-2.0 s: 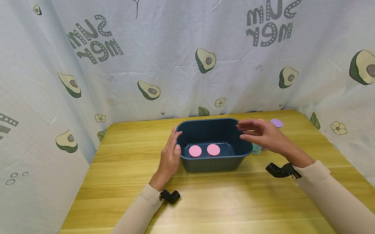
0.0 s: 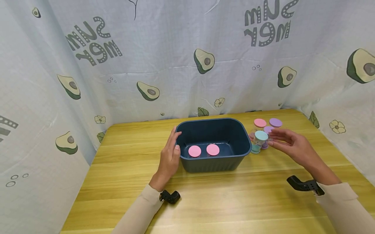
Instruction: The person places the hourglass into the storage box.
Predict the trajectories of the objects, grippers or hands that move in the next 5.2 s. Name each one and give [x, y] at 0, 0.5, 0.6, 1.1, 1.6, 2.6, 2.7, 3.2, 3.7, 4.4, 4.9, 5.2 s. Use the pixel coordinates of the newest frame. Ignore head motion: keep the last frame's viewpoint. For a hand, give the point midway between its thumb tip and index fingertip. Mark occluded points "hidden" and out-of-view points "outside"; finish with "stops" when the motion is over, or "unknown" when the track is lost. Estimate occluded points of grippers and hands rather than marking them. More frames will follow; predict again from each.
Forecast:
light blue hourglass: [258, 142] [258, 142] [258, 142] [257, 142] [256, 141] [257, 141] [257, 141] [256, 141] [257, 141] [259, 137] [259, 134] [260, 132]
right hand: [279, 137] [280, 139] [279, 140] [272, 140] [268, 137] [266, 136] [266, 136] [266, 135] [268, 134] [270, 131] [272, 128] [272, 126]

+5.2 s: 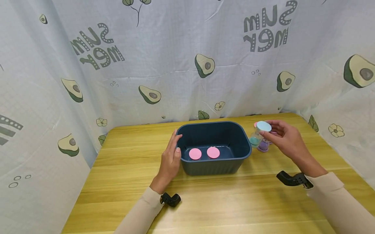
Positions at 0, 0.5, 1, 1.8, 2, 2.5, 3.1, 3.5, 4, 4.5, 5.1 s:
light blue hourglass: [259, 134] [261, 131] [263, 127] [253, 128] [249, 128] [242, 131] [235, 137] [233, 140] [232, 142] stops
right hand: [272, 129] [274, 125] [277, 121] [269, 121] [263, 122] [254, 124] [245, 131] [242, 135] [240, 138] [240, 138] [238, 140]

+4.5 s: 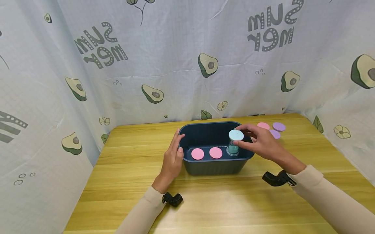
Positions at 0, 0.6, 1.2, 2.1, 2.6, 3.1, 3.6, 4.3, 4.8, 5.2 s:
light blue hourglass: [234, 143] [233, 145] [232, 149] [231, 151] [232, 152] stops
right hand: [243, 138] [241, 141] [240, 146] [239, 151] [240, 153] [240, 154] [239, 153] [237, 148] [237, 143] [239, 140]

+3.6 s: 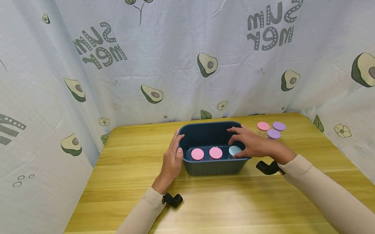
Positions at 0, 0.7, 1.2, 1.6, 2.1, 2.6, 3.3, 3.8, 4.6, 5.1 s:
right hand: [239, 153] [237, 148] [237, 143] [239, 140] [243, 135] [251, 135] [263, 133] [272, 132] [281, 131] [282, 132]

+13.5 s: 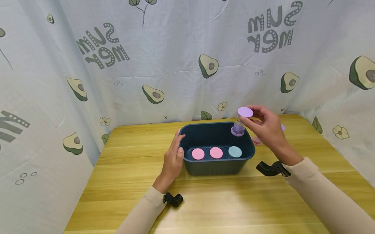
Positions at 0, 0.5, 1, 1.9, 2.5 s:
purple hourglass: [241, 122] [231, 123] [220, 126] [204, 130] [201, 132]
right hand: [252, 114] [241, 114] [229, 118] [211, 122] [208, 126]

